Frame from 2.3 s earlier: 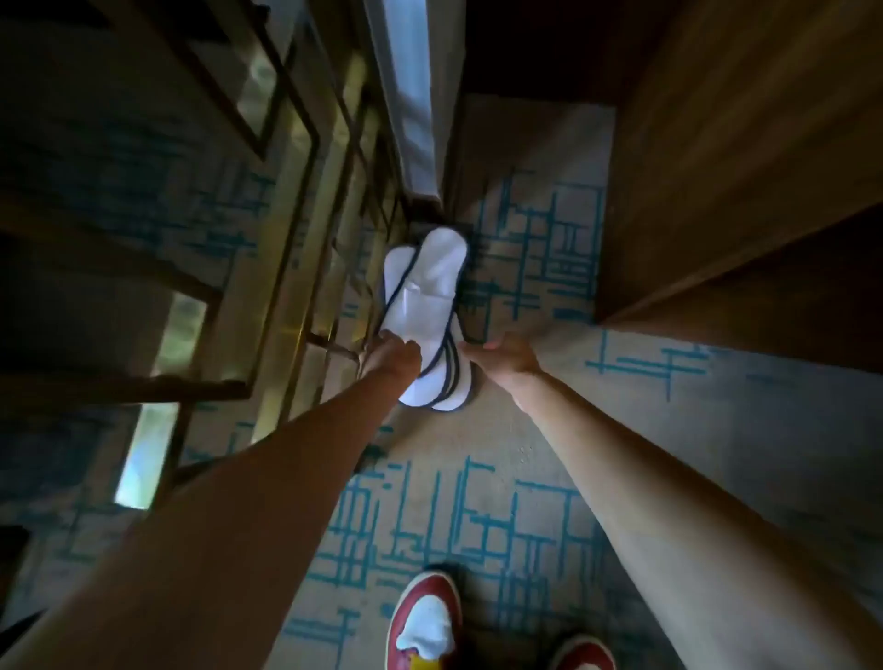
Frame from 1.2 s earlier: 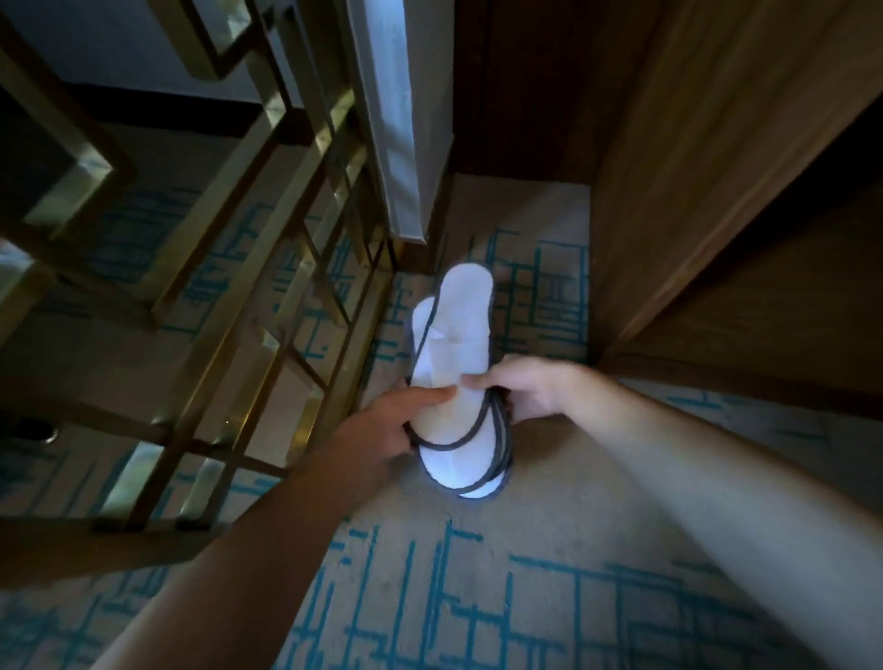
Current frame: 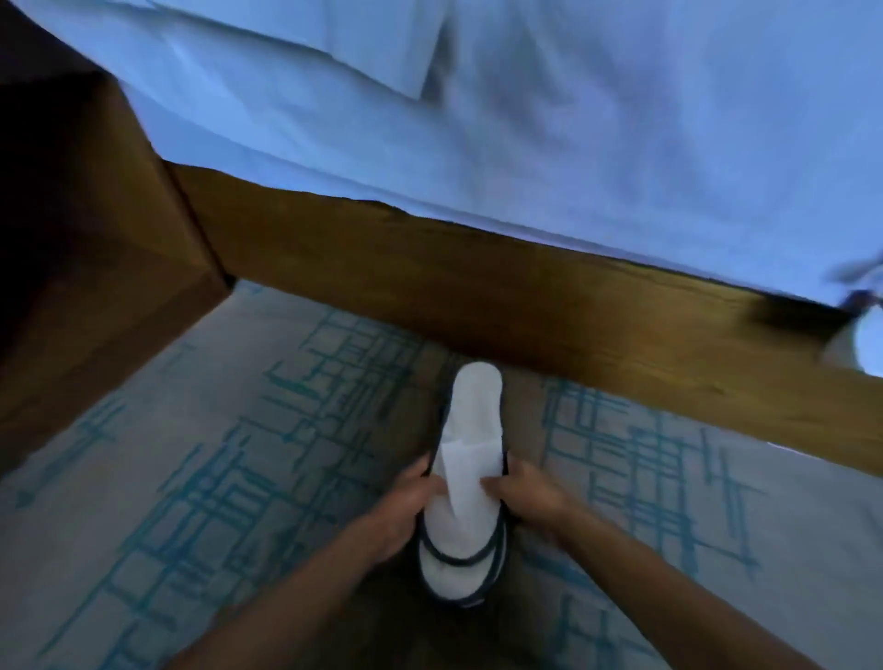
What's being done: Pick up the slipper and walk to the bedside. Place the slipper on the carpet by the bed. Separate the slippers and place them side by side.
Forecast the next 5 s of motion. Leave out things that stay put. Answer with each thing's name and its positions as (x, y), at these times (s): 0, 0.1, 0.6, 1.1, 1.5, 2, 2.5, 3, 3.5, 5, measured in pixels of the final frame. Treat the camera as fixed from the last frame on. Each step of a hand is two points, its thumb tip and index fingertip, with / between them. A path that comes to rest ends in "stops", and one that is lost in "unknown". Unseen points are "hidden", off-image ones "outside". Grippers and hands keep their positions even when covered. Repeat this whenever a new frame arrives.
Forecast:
white slipper with dark trim: (466, 463) (505, 476) (523, 470) (518, 467) (586, 471) (654, 513) (654, 516) (654, 510) (654, 505) (656, 489)
white slipper with dark trim: (455, 580) (482, 589) (496, 563) (502, 487) (502, 487) (502, 487) (502, 487) (502, 487) (502, 487) (524, 485)
left hand: (452, 490)/(457, 457) (492, 480)/(487, 467) (493, 463)/(492, 443) (492, 467)/(492, 449) (542, 467)/(555, 477) (602, 508)/(612, 519) (612, 503)/(613, 482) (618, 501)/(620, 475) (620, 501)/(615, 471) (489, 477)/(498, 448)
right hand: (483, 478)/(477, 456) (523, 500)/(518, 470) (537, 485)/(539, 471) (540, 483)/(537, 467) (623, 494)/(607, 475) (694, 539)/(688, 510) (696, 547)/(692, 521) (692, 539)/(690, 512) (693, 535)/(689, 511) (559, 507)/(553, 498)

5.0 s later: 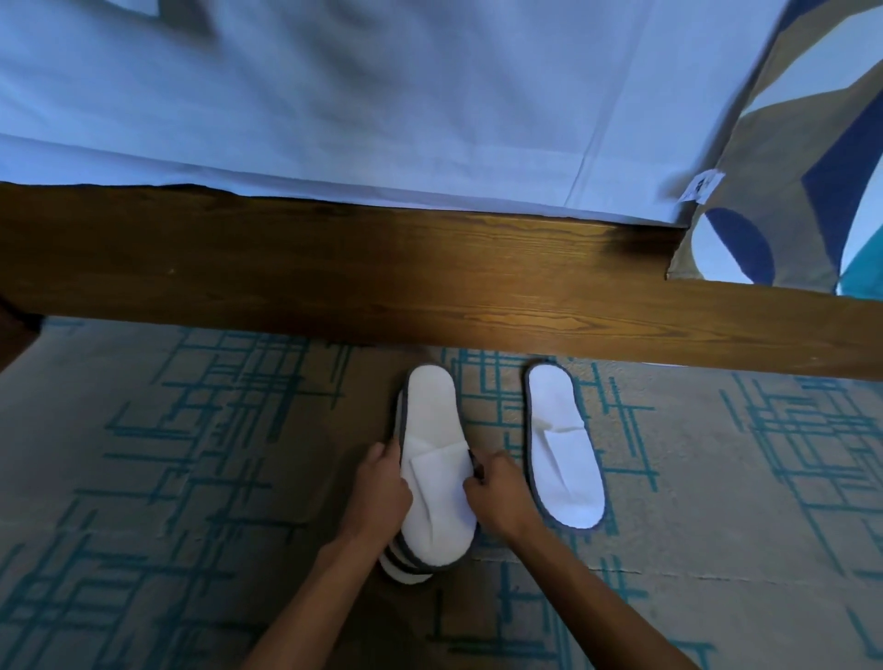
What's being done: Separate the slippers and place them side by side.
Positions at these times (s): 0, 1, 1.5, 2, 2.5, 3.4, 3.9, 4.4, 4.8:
white slipper with dark trim: (436, 466) (636, 450) (631, 451) (630, 451) (627, 447) (625, 447) (628, 445) (628, 446) (629, 431)
left hand: (396, 470)/(401, 436) (589, 456)/(592, 444) (601, 463)/(592, 429) (603, 463)/(592, 424) (603, 459)/(590, 418) (605, 450)/(584, 415) (606, 456)/(590, 415) (604, 459)/(587, 412) (583, 440)/(574, 431)
right hand: (472, 477)/(466, 470) (673, 464)/(657, 455) (661, 471)/(660, 428) (648, 479)/(658, 448) (645, 469)/(652, 447) (642, 467)/(650, 435) (644, 464)/(650, 434) (645, 467)/(649, 436) (655, 459)/(657, 451)

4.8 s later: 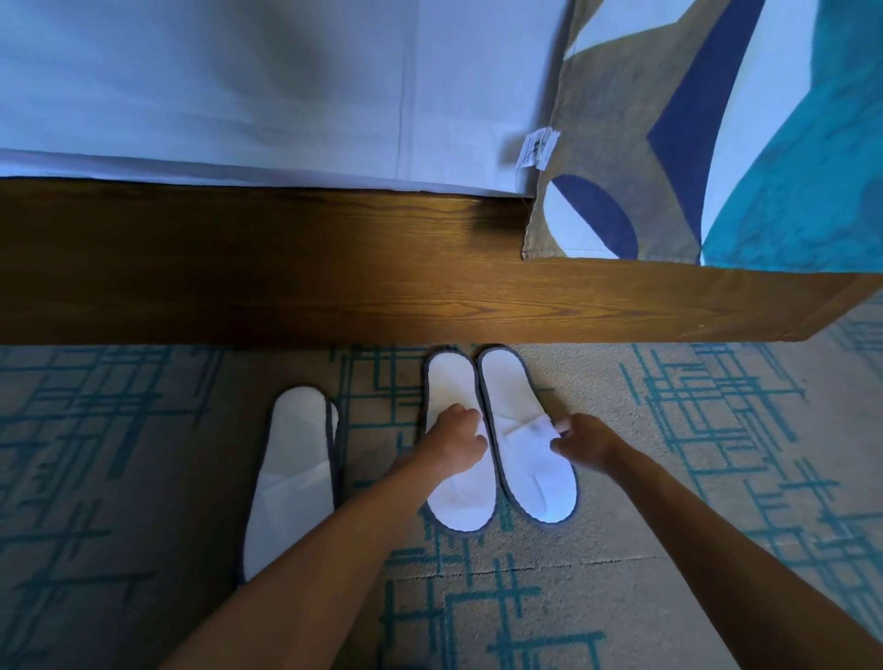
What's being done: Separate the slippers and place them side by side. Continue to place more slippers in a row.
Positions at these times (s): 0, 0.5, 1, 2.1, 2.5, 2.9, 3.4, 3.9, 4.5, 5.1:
white slipper with dark trim: (291, 481) (291, 481) (290, 499) (585, 447) (608, 439) (605, 435) (601, 429) stops
left hand: (476, 433)/(471, 423) (285, 456)/(288, 462) (237, 521)/(258, 505) (529, 462)/(528, 452) (563, 452)/(557, 444) (569, 451)/(563, 441) (575, 452)/(564, 424) (580, 454)/(566, 413) (579, 457)/(566, 423) (580, 460)/(565, 426)
right hand: (550, 445)/(556, 434) (455, 464)/(461, 445) (336, 525)/(345, 510) (632, 492)/(622, 454) (655, 466)/(639, 440) (648, 461)/(629, 426) (642, 454)/(625, 414) (638, 457)/(624, 409) (637, 458)/(626, 412) (639, 466)/(626, 422)

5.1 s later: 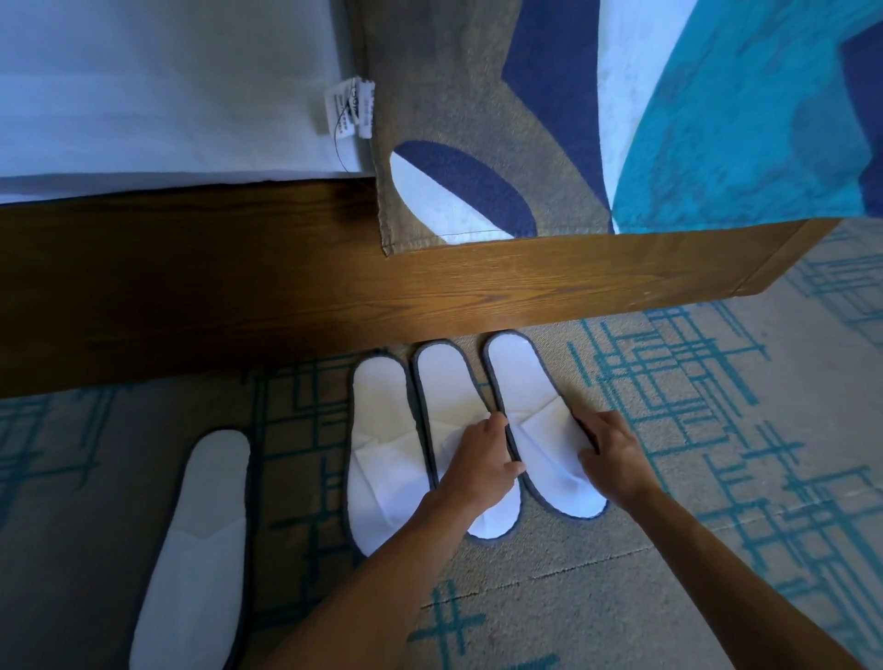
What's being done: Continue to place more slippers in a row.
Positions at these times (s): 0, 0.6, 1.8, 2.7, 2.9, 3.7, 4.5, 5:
white slipper with dark trim: (196, 550) (196, 550) (208, 562) (301, 520) (397, 502) (627, 441) (622, 420) (621, 420)
left hand: (525, 460)/(508, 424) (442, 433)/(444, 422) (151, 612)/(159, 572) (244, 548)/(246, 519) (341, 521)/(346, 493) (584, 465)/(575, 451) (599, 448)/(575, 403) (600, 453)/(575, 399)
right hand: (590, 456)/(576, 409) (613, 442)/(610, 431) (235, 599)/(245, 574) (345, 550)/(354, 543) (444, 527)/(449, 508) (677, 455)/(663, 456) (670, 427)/(659, 416) (671, 425)/(658, 413)

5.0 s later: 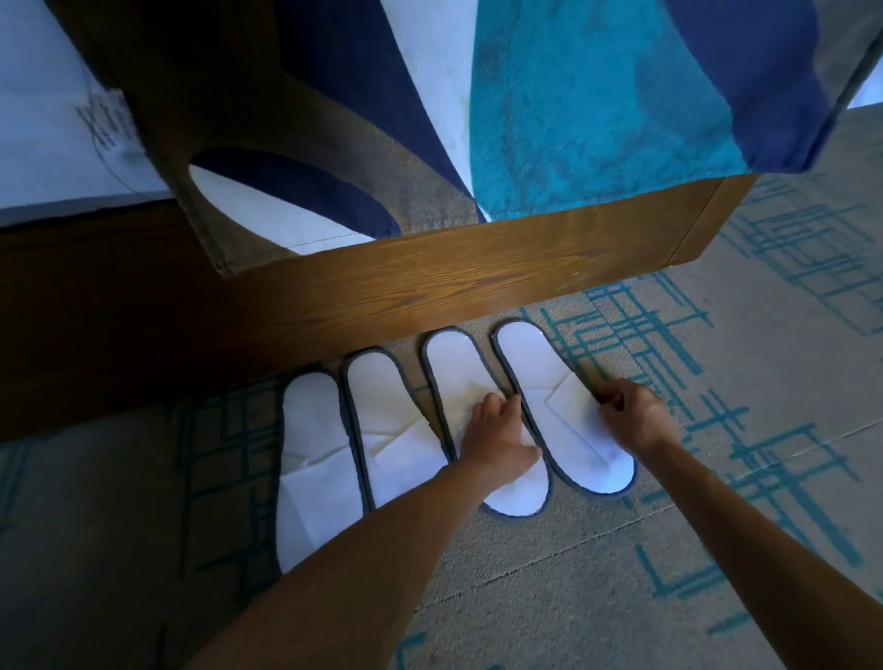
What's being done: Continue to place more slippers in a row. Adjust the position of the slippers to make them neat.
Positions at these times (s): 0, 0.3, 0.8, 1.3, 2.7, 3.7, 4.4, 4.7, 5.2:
white slipper with dark trim: (316, 464) (316, 464) (316, 464) (316, 464) (309, 481) (193, 528) (92, 560) (64, 570) (37, 574)
white slipper with dark trim: (563, 407) (562, 407) (561, 406) (557, 402) (540, 411) stops
left hand: (541, 446)/(514, 392) (540, 445)/(514, 393) (539, 441)/(516, 392) (534, 439)/(513, 389) (261, 508)/(259, 500) (155, 558)/(157, 511) (54, 602)/(46, 543) (20, 610)/(17, 553) outside/(4, 554)
right hand: (612, 407)/(600, 396) (615, 419)/(608, 411) (608, 416)/(599, 404) (605, 409)/(601, 397) (355, 493)/(351, 463) (213, 563)/(231, 505) (107, 588)/(130, 543) (71, 603)/(98, 551) (40, 608)/(68, 564)

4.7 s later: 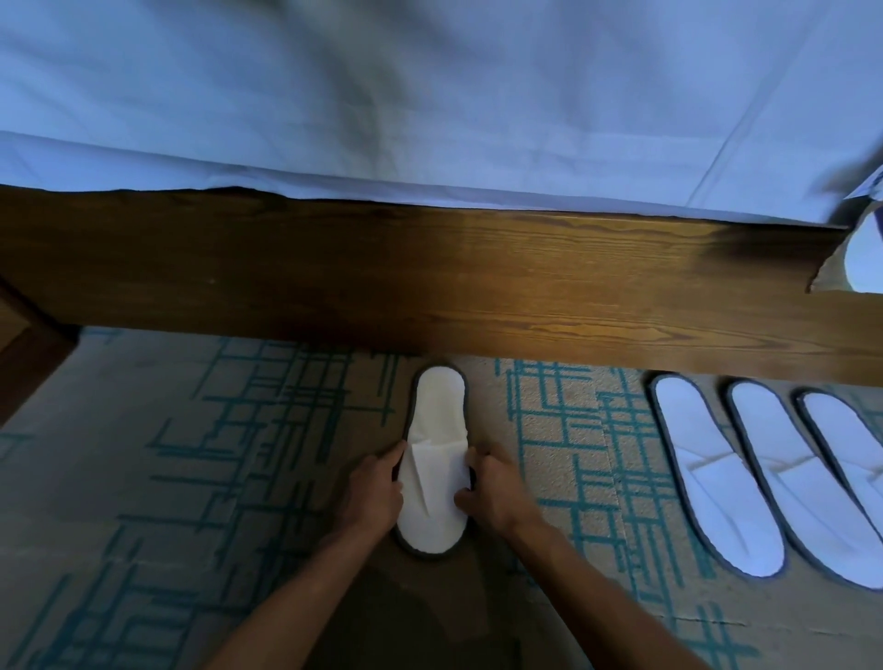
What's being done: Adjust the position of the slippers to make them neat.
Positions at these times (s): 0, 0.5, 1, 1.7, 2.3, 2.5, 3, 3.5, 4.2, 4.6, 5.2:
white slipper with dark trim: (435, 460) (415, 454) (409, 450) stops
white slipper with dark trim: (716, 474) (716, 474) (716, 474) (716, 474) (716, 474) (716, 474) (711, 471) (645, 480) (544, 469) (512, 459) (485, 449)
left hand: (400, 476)/(398, 433) (380, 472)/(386, 430) (373, 463)/(380, 424) (367, 465)/(370, 434) (518, 474)/(517, 478) (606, 484)/(604, 477) (669, 489)/(666, 472) (608, 507)/(603, 460) (508, 488)/(501, 461) (476, 472)/(471, 455) (448, 461)/(448, 435)
right hand: (455, 486)/(464, 456) (436, 480)/(444, 457) (430, 476)/(437, 448) (432, 474)/(440, 447) (679, 500)/(688, 514) (751, 515)/(741, 501) (753, 503)/(738, 470) (681, 508)/(671, 483) (566, 475)/(562, 460) (535, 470)/(534, 450) (509, 458)/(510, 432)

